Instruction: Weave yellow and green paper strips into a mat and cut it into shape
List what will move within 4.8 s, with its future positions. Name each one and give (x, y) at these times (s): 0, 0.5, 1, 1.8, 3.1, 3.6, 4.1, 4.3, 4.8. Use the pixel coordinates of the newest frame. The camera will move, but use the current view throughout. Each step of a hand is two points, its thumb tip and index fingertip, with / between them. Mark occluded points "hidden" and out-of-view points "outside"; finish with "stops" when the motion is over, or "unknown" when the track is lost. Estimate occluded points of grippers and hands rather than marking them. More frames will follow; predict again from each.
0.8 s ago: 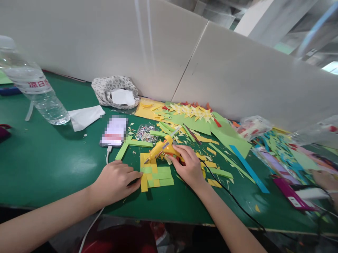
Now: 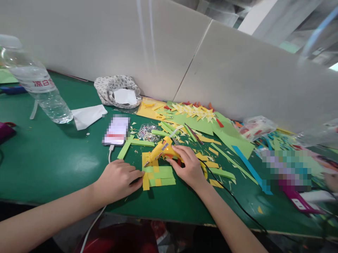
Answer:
yellow hot glue gun: (166, 148) (182, 141) (186, 144) stops
left hand: (141, 175)/(142, 176) (141, 174)/(142, 174) (143, 176)/(145, 162) (143, 175)/(144, 166) (144, 173)/(144, 161) (144, 174)/(147, 164) (144, 175)/(148, 170) (143, 175)/(150, 169) (142, 180)/(151, 176)
right hand: (171, 158)/(172, 147) (179, 148)/(187, 139) (154, 174)/(149, 169) (154, 174)/(151, 171) (149, 182)/(143, 168) (149, 182)/(145, 168) (156, 174)/(153, 166) (159, 172)/(154, 160) (158, 169)/(155, 156)

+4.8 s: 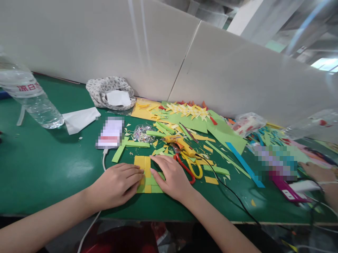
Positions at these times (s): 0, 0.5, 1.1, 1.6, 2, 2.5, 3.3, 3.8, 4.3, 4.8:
yellow hot glue gun: (180, 143) (180, 143) (180, 143) (184, 138) (170, 146) (168, 148) (168, 148) (176, 143) (181, 143) (181, 143)
right hand: (153, 170)/(149, 157) (152, 174)/(146, 164) (177, 147)/(184, 139) (182, 144)/(188, 137) (176, 154)/(175, 146) (176, 154)/(172, 147) (173, 157)/(171, 147) (175, 151)/(181, 138) (155, 182)/(147, 180) (155, 182)/(146, 179)

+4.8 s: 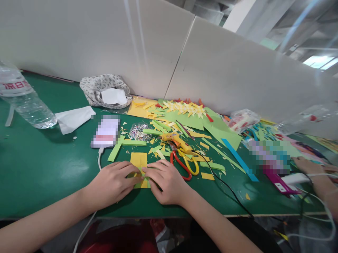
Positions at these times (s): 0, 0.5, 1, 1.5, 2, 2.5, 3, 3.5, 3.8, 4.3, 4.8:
yellow and green woven paper mat: (140, 172) (141, 172) (139, 173) (141, 171) (146, 182) (146, 181) (144, 177) (143, 175) (143, 176) (146, 179) (145, 172)
left hand: (134, 181)/(143, 181) (135, 179)/(143, 178) (132, 162)/(134, 149) (137, 165)/(136, 152) (143, 174)/(139, 176) (143, 165)/(137, 170) (142, 163)/(139, 165) (140, 165)/(136, 161) (141, 166)/(138, 160) (146, 172)/(143, 160) (144, 167)/(140, 162)
right hand: (152, 180)/(143, 177) (148, 178)/(146, 170) (147, 180)/(147, 174) (155, 171)/(154, 169) (144, 169)/(151, 144) (148, 164)/(148, 152) (148, 168)/(142, 159) (152, 167)/(138, 164) (152, 168)/(140, 166) (152, 167)/(151, 161) (176, 144)/(181, 138)

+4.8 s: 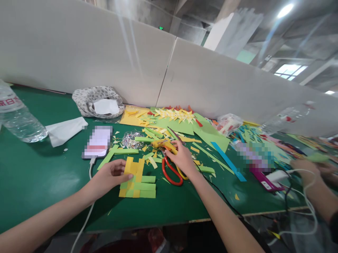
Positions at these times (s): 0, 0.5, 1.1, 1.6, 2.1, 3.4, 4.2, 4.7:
yellow hot glue gun: (167, 145) (185, 141) (189, 143) stops
yellow and green woven paper mat: (136, 180) (135, 181) (135, 170) (132, 166) (129, 165) (130, 166) (129, 169) (129, 169)
red and yellow handled scissors: (167, 160) (167, 160) (167, 158) (168, 151) (140, 170) stops
left hand: (135, 175)/(131, 170) (134, 175)/(130, 171) (131, 166)/(131, 161) (128, 160)/(129, 156) (126, 158)/(128, 155) (131, 165)/(133, 160) (129, 166)/(125, 159) (130, 165)/(125, 158)
right hand: (167, 150)/(171, 144) (185, 147)/(190, 140) (177, 170)/(175, 160) (165, 158)/(174, 151) (142, 182)/(154, 169) (144, 183)/(155, 165) (145, 186)/(155, 165) (142, 186)/(153, 166)

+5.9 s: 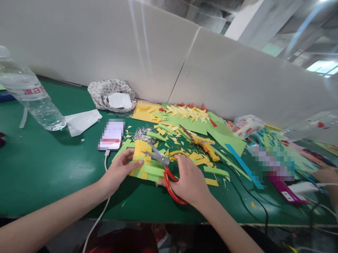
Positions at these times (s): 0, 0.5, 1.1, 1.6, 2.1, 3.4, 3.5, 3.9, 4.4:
red and yellow handled scissors: (168, 164) (160, 170) (161, 168) (161, 168) stops
left hand: (144, 160)/(142, 154) (140, 154)/(140, 149) (144, 159)/(145, 152) stops
right hand: (162, 175)/(172, 159) (151, 184)/(167, 166) (154, 181)/(167, 165) (155, 181)/(169, 163) (151, 180)/(165, 165) (149, 180)/(163, 169) (148, 180)/(163, 169) (148, 181)/(164, 171) (151, 179)/(165, 170)

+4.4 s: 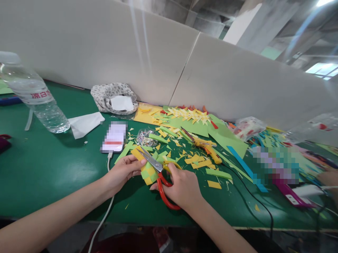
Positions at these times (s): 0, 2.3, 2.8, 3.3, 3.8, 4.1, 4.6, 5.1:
yellow and green woven paper mat: (147, 168) (152, 171) (153, 187) (154, 163) (162, 165) (166, 159) (157, 167) (155, 162)
red and yellow handled scissors: (161, 169) hidden (175, 156) (184, 155) (182, 158) (190, 157) (180, 165) (186, 157)
left hand: (147, 161)/(150, 159) (150, 162)/(150, 162) (156, 173)/(145, 182) (148, 161)/(149, 160) (143, 170)/(156, 170) (149, 164)/(149, 163) (154, 166)/(154, 163) (155, 171)/(152, 159)

